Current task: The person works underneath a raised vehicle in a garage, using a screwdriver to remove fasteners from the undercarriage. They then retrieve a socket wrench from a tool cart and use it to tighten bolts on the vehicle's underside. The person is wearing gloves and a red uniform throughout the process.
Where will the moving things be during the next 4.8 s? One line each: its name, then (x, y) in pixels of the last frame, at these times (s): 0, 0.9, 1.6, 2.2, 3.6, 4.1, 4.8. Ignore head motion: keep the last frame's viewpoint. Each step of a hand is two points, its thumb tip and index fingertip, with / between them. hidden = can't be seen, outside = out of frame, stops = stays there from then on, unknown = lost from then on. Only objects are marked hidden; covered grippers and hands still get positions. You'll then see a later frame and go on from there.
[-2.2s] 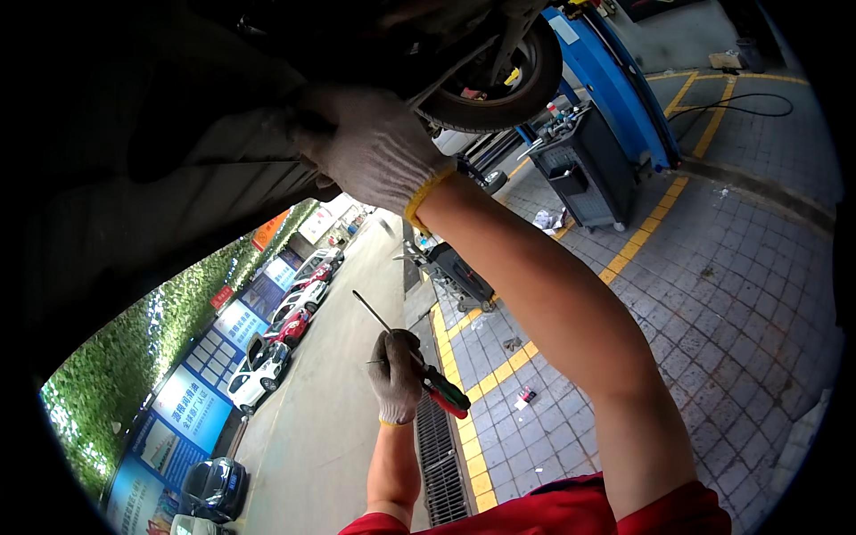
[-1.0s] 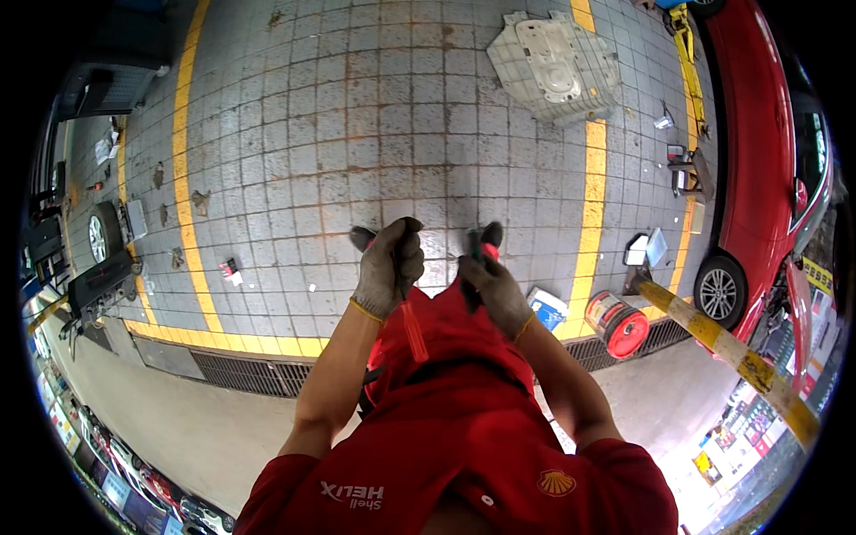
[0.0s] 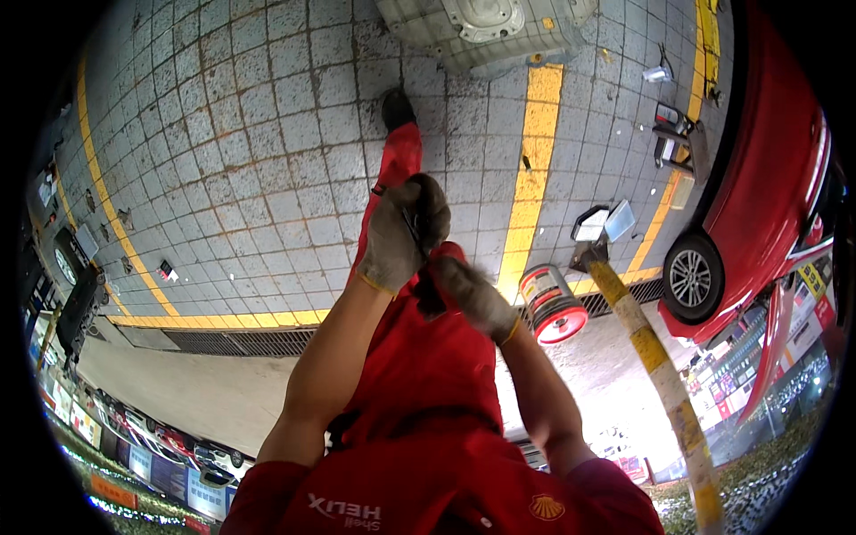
grey underbody splash shield: (484, 24) (477, 21) outside hidden hidden hidden hidden
red-handled clip removal tool: (421, 254) (543, 76) outside hidden (110, 217) hidden hidden
left hand: (420, 183)/(429, 202) (494, 118)/(497, 131) (428, 101)/(448, 107) (197, 133)/(235, 83) unknown
right hand: (447, 263)/(427, 266) (542, 65)/(539, 64) outside unknown

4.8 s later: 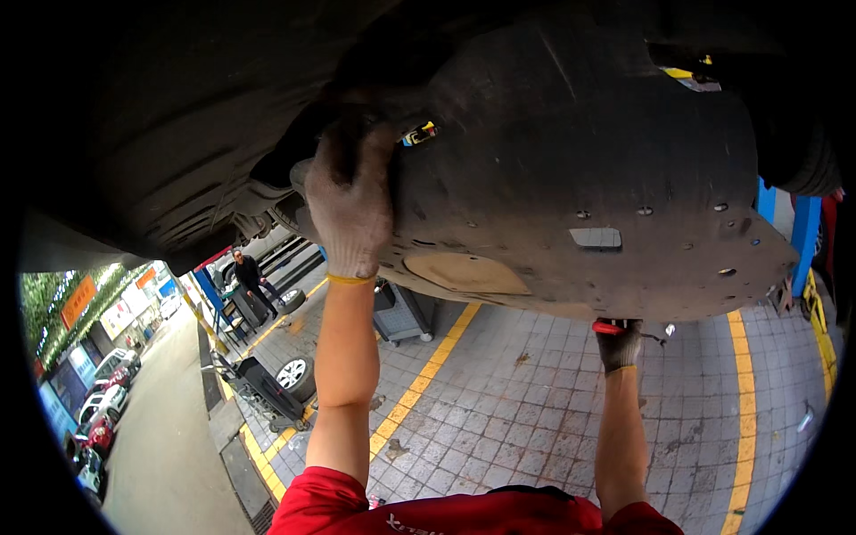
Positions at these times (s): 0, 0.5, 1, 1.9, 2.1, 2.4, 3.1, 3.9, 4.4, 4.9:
grey underbody splash shield: (568, 187) (561, 271) (559, 262) (554, 228) (535, 219) (519, 207) (534, 160) (425, 147) (437, 115) (474, 66)
red-handled clip removal tool: (623, 330) (588, 360) (557, 349) (581, 290) (588, 270) (593, 263) (586, 212) (512, 176) (502, 152) (474, 112)
left hand: (391, 122)/(372, 113) (501, 228)/(493, 221) (478, 198)/(458, 184) (467, 174)/(451, 168) (453, 163)/(439, 150) (323, 166)/(332, 149) (282, 149)/(320, 113) (297, 180)/(303, 204) (382, 203)/(395, 206) (412, 134)/(415, 147)
right hand: (646, 309)/(633, 301) (608, 341)/(594, 333) (573, 326)/(555, 326) (579, 266)/(598, 234) (577, 247)/(583, 232) (599, 218)/(590, 220) (559, 192)/(572, 178) (488, 155)/(507, 128) (488, 126)/(499, 97) (442, 114)/(470, 83)

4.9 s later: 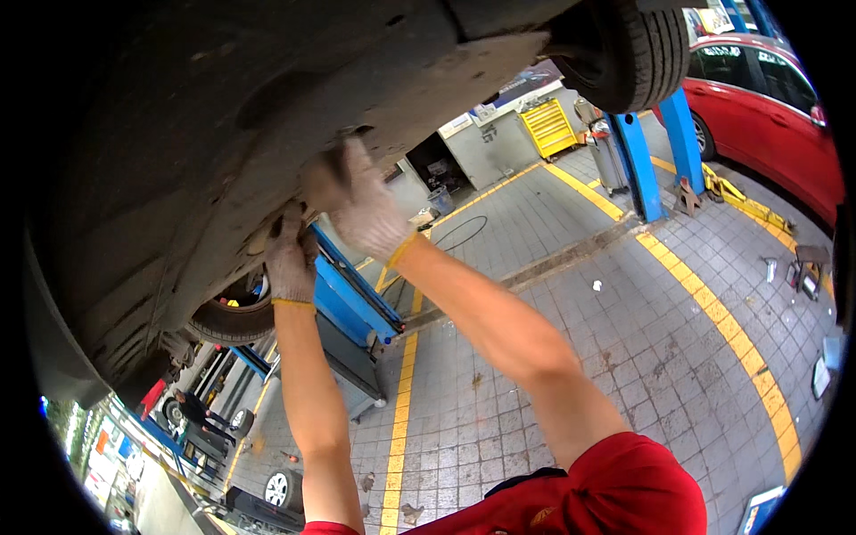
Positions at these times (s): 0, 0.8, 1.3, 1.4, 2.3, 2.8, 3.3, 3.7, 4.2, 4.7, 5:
grey underbody splash shield: (328, 127) (326, 113) (316, 127) (297, 145) (272, 170) (265, 173) (299, 156) (308, 160) (326, 146) (357, 141) (357, 143)
red-handled clip removal tool: (337, 163) (344, 147) (395, 190) (411, 218) (286, 232) (395, 229) (456, 227) (422, 222) (359, 186) (362, 188) (363, 193)
left hand: (291, 205)/(297, 216) (291, 180)/(295, 205) (302, 188)/(305, 200) (296, 193)/(301, 198) (272, 202)/(285, 189) (277, 200)/(299, 194) (313, 192)/(304, 197) (308, 186)/(285, 199) (302, 181)/(283, 193) (386, 141)/(388, 129) (373, 137)/(384, 120)
right hand: (313, 172)/(328, 141) (317, 153)/(322, 126) (362, 188)/(361, 142) (371, 196)/(370, 161) (316, 236)/(309, 217) (373, 204)/(359, 197) (443, 204)/(432, 204) (415, 199)/(403, 202) (361, 164)/(347, 162) (356, 163)/(338, 160) (352, 169)/(342, 162)

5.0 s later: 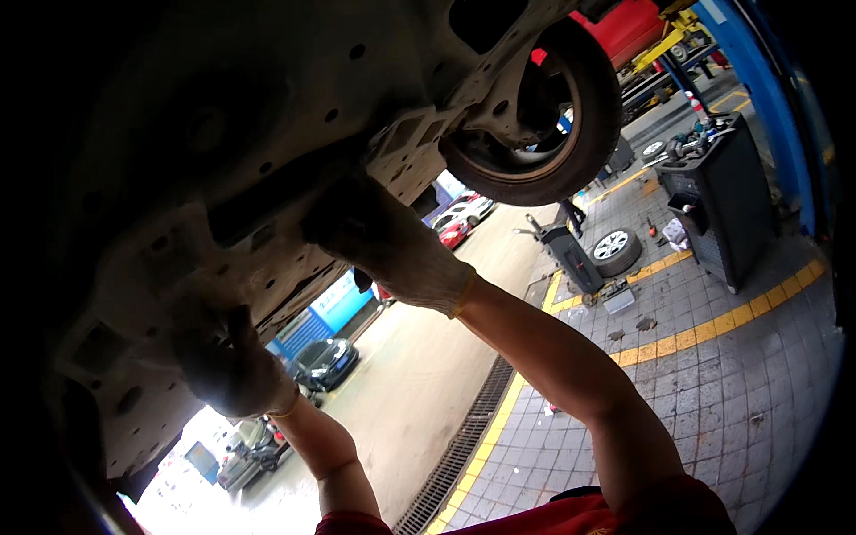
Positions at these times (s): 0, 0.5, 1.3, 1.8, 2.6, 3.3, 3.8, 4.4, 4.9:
grey underbody splash shield: (254, 254) (285, 231) (214, 314) (224, 315) (217, 334) (221, 333) (222, 349) (214, 360) (199, 342)
red-handled clip removal tool: (383, 288) (457, 223) (463, 213) (464, 210) (475, 199) (481, 193) hidden hidden hidden
left hand: (228, 314)/(191, 317) (237, 303)/(210, 286) (273, 299)/(212, 301) (281, 296)/(239, 300) (270, 310)/(238, 309) (261, 326)/(233, 322) (170, 456)/(158, 463) (149, 461)/(120, 457) (147, 446)/(117, 439)
right hand: (329, 245)/(314, 216) (456, 145)/(451, 132) (468, 141)/(461, 120) (460, 152)/(456, 124) (456, 165)/(447, 120) (469, 157)/(463, 118) (471, 148)/(462, 113) (478, 120)/(470, 111) (457, 138)/(461, 115)

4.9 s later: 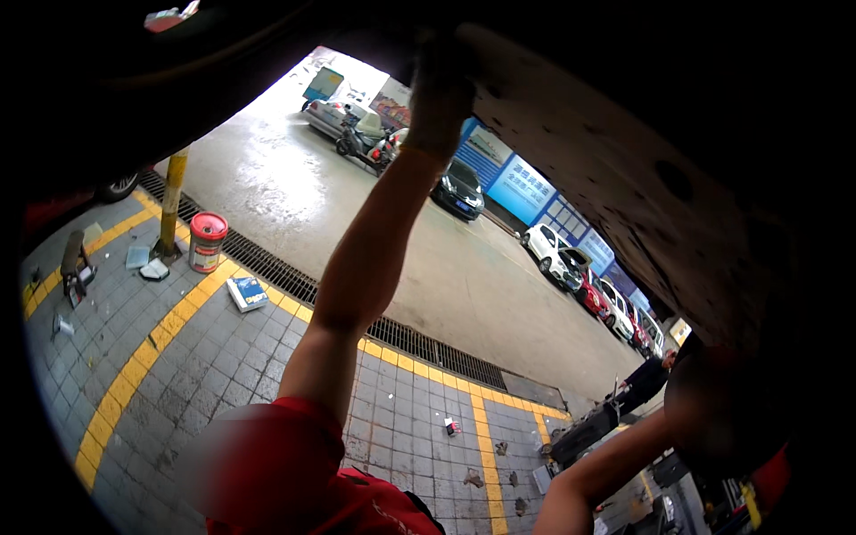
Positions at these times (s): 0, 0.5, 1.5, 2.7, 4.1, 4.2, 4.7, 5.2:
grey underbody splash shield: (622, 181) (686, 226) (677, 268) (597, 128) (691, 216) (689, 217) (689, 246) (688, 248)
red-handled clip removal tool: hidden (714, 342) (682, 402) (642, 367) (680, 302) (677, 296) (667, 298) (656, 300)
left hand: (455, 77)/(454, 36) (644, 219)/(633, 192) (659, 223)/(650, 197) (545, 99)/(585, 81) (677, 247)/(659, 246) (663, 254)/(650, 236) (663, 277)/(657, 248) (661, 273)/(653, 253)
right hand: (736, 368)/(747, 366) (750, 366)/(756, 361) (714, 386)/(714, 388) (652, 354)/(659, 350) (673, 327)/(673, 314) (667, 325)/(669, 311) (666, 316)/(661, 298) (647, 313)/(655, 299)

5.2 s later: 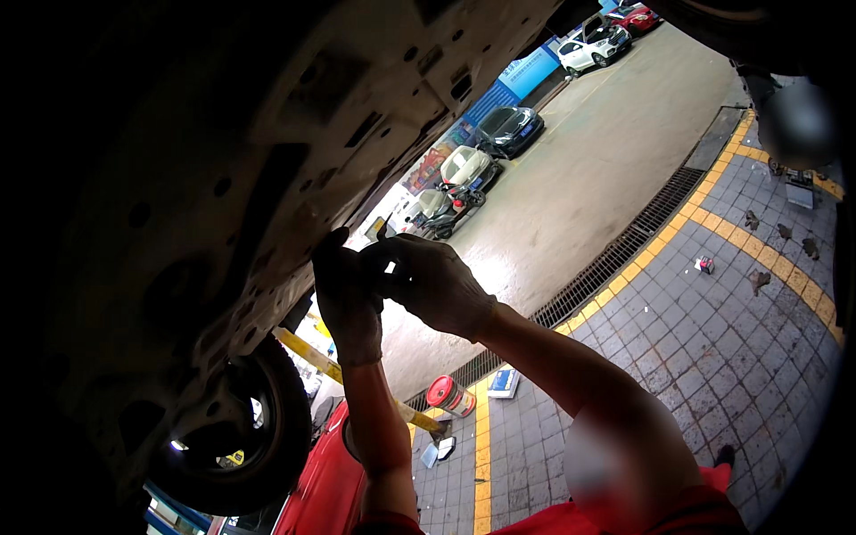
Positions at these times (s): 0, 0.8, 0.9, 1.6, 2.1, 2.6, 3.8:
grey underbody splash shield: (348, 147) (315, 194) (312, 196) (304, 203) (302, 213) (302, 219) (305, 219)
red-handled clip removal tool: (383, 238) (470, 31) (446, 27) hidden hidden hidden hidden
left hand: (343, 253)/(345, 231) (302, 260)/(346, 231) (301, 259)/(345, 230) (298, 257)/(342, 231) (297, 259)/(340, 233) stops
right hand: (377, 278)/(368, 260) (325, 129)/(327, 88) (323, 121)/(319, 94) (329, 107)/(314, 72) (336, 110)/(312, 68) (336, 99)/(325, 47) (349, 98)/(329, 53)

